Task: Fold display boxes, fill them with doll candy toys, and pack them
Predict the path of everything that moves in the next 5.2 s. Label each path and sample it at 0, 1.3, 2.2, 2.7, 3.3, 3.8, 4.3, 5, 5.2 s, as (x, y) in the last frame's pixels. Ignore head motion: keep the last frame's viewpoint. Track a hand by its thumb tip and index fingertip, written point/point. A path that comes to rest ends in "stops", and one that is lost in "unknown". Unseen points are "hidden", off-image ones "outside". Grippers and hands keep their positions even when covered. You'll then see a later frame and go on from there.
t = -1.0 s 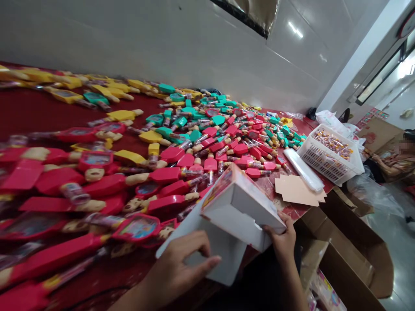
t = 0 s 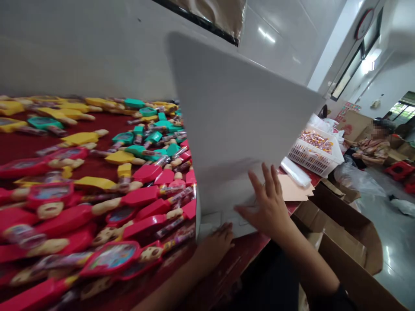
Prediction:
printed display box with white lid: (237, 177) (231, 196) (237, 190) stops
brown slotted cardboard insert: (293, 189) (290, 185) (253, 215) (226, 240) (220, 249) (217, 275) (202, 278) (206, 275) (207, 275)
left hand: (228, 237)/(233, 233) (227, 246)/(232, 248) (221, 250)/(236, 226) (179, 243)/(186, 236) (195, 252)/(176, 245) (197, 258)/(202, 255) unknown
right hand: (235, 207)/(246, 174) (289, 190)/(287, 190) (246, 250)/(242, 259) (265, 240)/(284, 215) (259, 238)/(272, 218) (248, 248)/(259, 227) (242, 282)/(240, 266) (244, 268)/(245, 270) (242, 268)/(245, 271)

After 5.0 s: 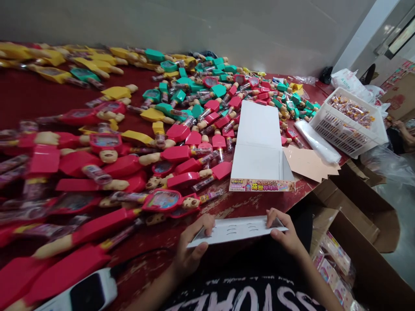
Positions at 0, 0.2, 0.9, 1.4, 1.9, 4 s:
brown slotted cardboard insert: (238, 230) (238, 229) (239, 225) (238, 224) (243, 223) (229, 187)
left hand: (206, 239)/(207, 239) (208, 236)/(208, 241) (218, 213)/(216, 219) (219, 211)/(216, 221) (234, 230)/(236, 208) (215, 205)/(184, 177)
right hand: (271, 231)/(269, 230) (268, 230)/(268, 231) (265, 208)/(271, 222) (264, 208)/(265, 217) (267, 209)/(266, 209) (263, 229)/(261, 216)

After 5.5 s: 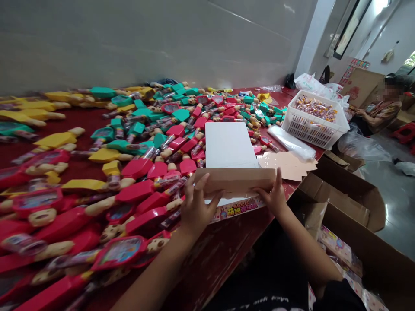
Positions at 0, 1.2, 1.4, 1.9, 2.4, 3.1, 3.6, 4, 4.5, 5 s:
printed display box with white lid: (232, 164) (246, 191) (246, 190) (244, 187) (242, 183) (245, 173) (250, 169) (236, 176) (249, 162) (249, 162)
brown slotted cardboard insert: (236, 181) (245, 222) (243, 225) (241, 222) (235, 217) (241, 206) (241, 206) (230, 208) stops
red doll candy toy: (120, 253) (120, 253) (120, 253) (120, 253) (120, 253) (120, 253) (123, 252) (211, 235) (232, 201) (211, 193)
left hand: (222, 191)/(208, 175) (236, 250)/(231, 215) (241, 260)/(233, 221) (230, 243)/(236, 225) (242, 238)/(241, 215) (251, 227)/(246, 199) (93, 281)/(124, 235) (208, 248)/(191, 233) (221, 207)/(210, 190) (219, 208)/(208, 191)
right hand: (254, 189)/(273, 166) (254, 232)/(248, 208) (254, 242)/(246, 211) (257, 248)/(248, 222) (254, 233)/(244, 214) (249, 216)/(248, 198) (247, 217)/(250, 202) (224, 259)/(220, 229) (241, 206)/(228, 196) (219, 197)/(217, 200)

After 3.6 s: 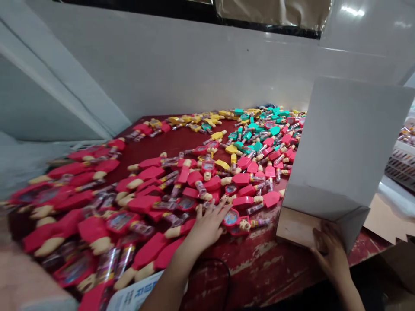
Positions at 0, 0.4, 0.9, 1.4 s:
red doll candy toy: (229, 218) (292, 246) (313, 225) (295, 207)
left hand: (214, 226)/(230, 206) (285, 257)/(275, 234) (288, 219)/(283, 200) (286, 220)/(282, 200)
right hand: (310, 245)/(314, 231) (296, 280)/(293, 244) (317, 233)/(306, 216) (298, 213)/(296, 214)

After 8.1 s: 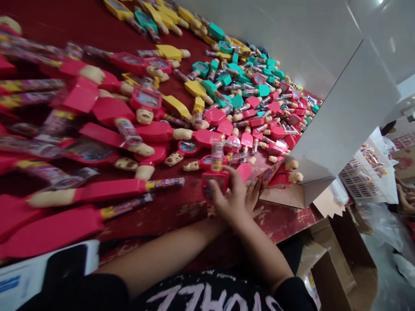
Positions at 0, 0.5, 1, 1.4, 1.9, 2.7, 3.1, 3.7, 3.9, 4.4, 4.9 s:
red doll candy toy: (215, 183) (279, 231) (276, 214) (294, 214) (292, 218) (307, 216) (275, 209) (282, 213) (285, 210) (273, 211) (280, 213)
right hand: (212, 179)/(220, 165) (286, 219)/(276, 213) (279, 222)/(282, 210) (306, 210)/(306, 210) (321, 216)/(314, 222) (337, 221)/(326, 226) (283, 221)/(277, 221) (296, 215)/(288, 220) (300, 217)/(291, 219) (279, 223)/(276, 229) (294, 219)/(288, 226)

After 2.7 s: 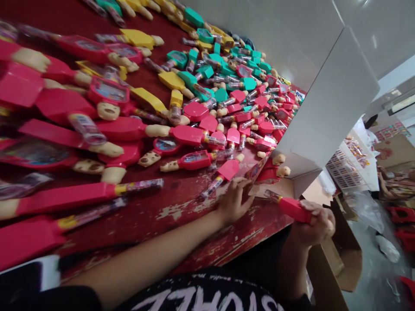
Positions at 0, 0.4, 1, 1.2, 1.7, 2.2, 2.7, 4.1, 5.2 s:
red doll candy toy: (295, 210) (263, 205) (270, 209) (274, 205) (262, 207) (269, 209) (272, 209) (264, 211) (274, 208)
left hand: (252, 197)/(251, 183) (250, 190)/(252, 178) (249, 190)/(250, 179) (249, 190)/(250, 179) (248, 189)/(249, 178) (248, 189)/(250, 176) (249, 192)/(251, 178) (250, 191)/(251, 179) (247, 193)/(246, 181)
right hand: (323, 213)/(313, 218) (271, 217)/(266, 217) (284, 210)/(277, 215) (288, 211)/(280, 214) (268, 219)/(264, 224) (282, 213)/(276, 221) (288, 221)/(280, 226) (274, 219)/(269, 226) (285, 211)/(279, 219)

